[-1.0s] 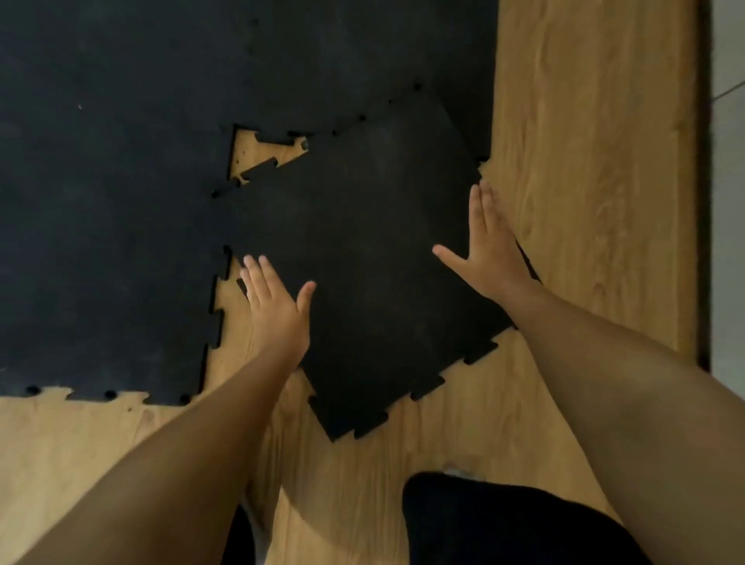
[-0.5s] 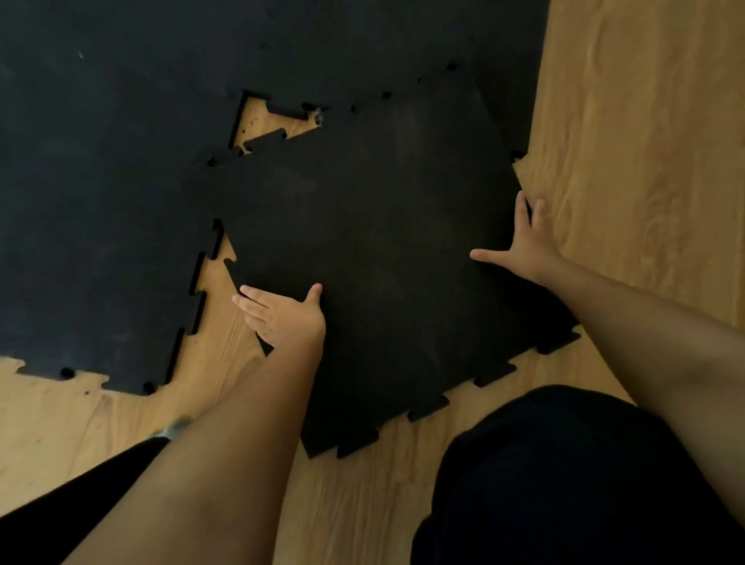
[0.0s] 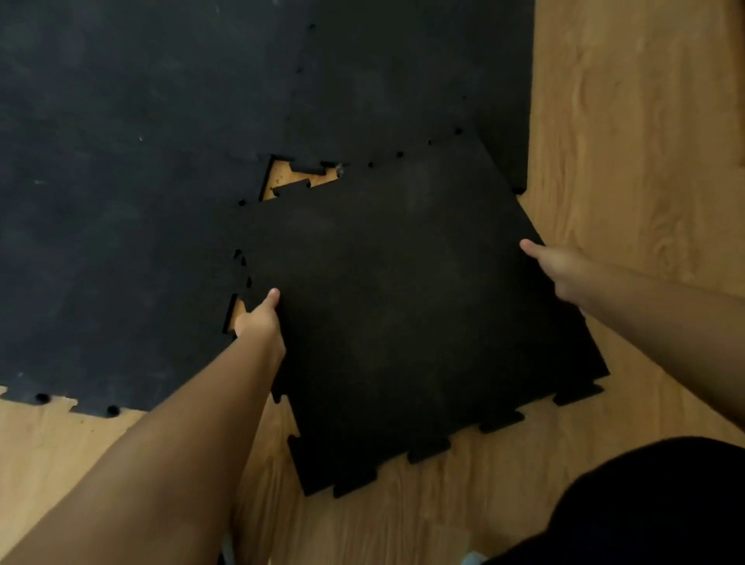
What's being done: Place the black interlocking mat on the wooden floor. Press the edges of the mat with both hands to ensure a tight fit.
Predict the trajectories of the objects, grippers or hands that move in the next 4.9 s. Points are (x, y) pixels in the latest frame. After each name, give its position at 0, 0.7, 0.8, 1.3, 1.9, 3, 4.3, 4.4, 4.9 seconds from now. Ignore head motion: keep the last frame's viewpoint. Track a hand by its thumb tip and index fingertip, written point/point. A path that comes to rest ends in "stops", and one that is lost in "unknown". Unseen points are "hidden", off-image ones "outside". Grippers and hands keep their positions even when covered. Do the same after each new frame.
black interlocking mat tile: (402, 297) (378, 314) (377, 313) (375, 297) (377, 291) stops
left hand: (275, 290)/(249, 301) (265, 248)/(234, 259) (265, 250)/(234, 257) (261, 237)/(242, 242) (234, 276)/(203, 260) (248, 346)/(214, 329) (290, 201)/(266, 175) (292, 202)/(268, 178) (321, 171)/(303, 144)
right hand: (522, 237)/(557, 249) (522, 328)/(532, 353) (520, 328)/(532, 347) (525, 321)/(530, 334) (446, 315)/(499, 294) (208, 304)/(198, 268) (251, 137)/(261, 110) (248, 137)/(258, 110) (346, 136)/(357, 110)

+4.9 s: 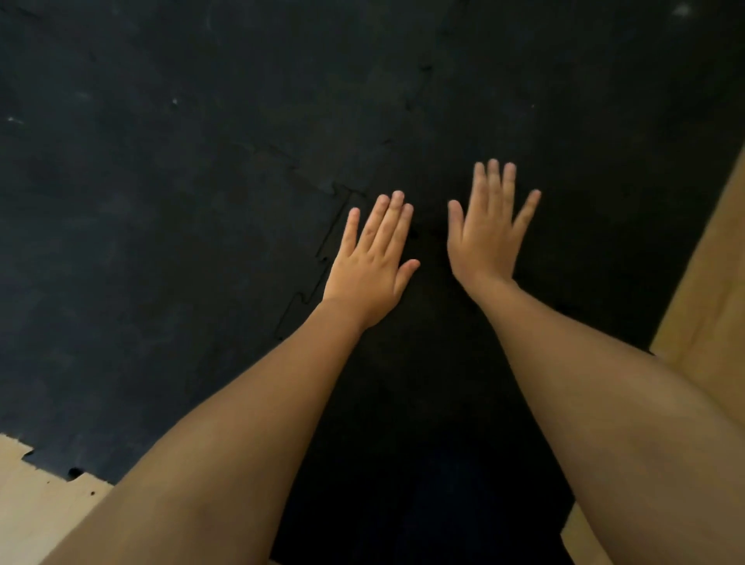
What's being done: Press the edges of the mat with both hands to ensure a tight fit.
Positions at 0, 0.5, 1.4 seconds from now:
left hand: (414, 257)/(402, 205) (457, 271)/(444, 215) (522, 348)/(542, 294)
right hand: (459, 204)/(487, 169) (515, 230)/(549, 198) (531, 344)/(648, 327)

